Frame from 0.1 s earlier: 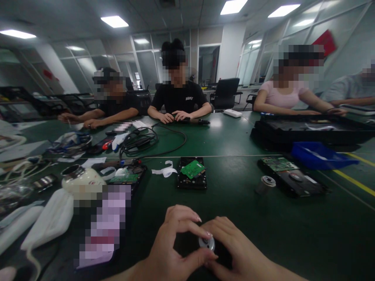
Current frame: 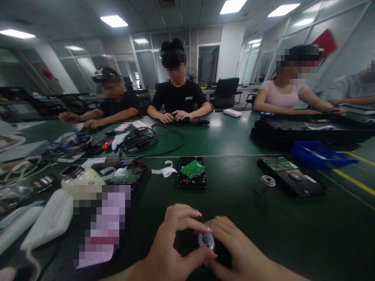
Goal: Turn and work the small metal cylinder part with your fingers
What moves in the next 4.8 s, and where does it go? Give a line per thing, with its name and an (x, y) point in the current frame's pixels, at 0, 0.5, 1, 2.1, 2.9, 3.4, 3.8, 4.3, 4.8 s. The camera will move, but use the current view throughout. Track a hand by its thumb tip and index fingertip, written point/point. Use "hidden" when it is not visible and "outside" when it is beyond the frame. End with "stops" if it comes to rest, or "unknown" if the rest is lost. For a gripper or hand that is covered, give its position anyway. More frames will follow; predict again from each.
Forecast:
left hand: (210, 246)/(207, 229) (211, 234)/(209, 241) (206, 234)/(216, 231) (205, 238)/(216, 226) (207, 234)/(212, 232) (207, 236)/(210, 252) (215, 247)/(205, 241) (210, 252)/(206, 232) (203, 239)/(188, 232)
right hand: (208, 262)/(198, 243) (206, 263)/(200, 249) (207, 264)/(197, 247) (207, 265)/(197, 246) (207, 264)/(198, 246) (208, 265)/(203, 255) (207, 263)/(200, 251) (206, 270)/(199, 251) (206, 268)/(198, 249)

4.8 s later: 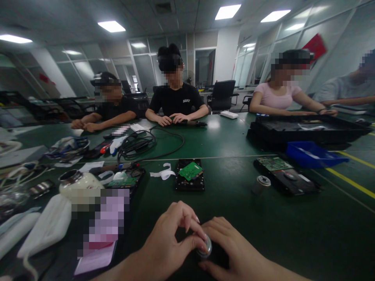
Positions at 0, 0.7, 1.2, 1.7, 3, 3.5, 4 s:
left hand: (200, 240)/(185, 233) (210, 251)/(208, 240) (203, 245)/(204, 234) (212, 255)/(202, 239) (189, 220)/(191, 212) (193, 220)/(193, 217) (200, 239)/(196, 235)

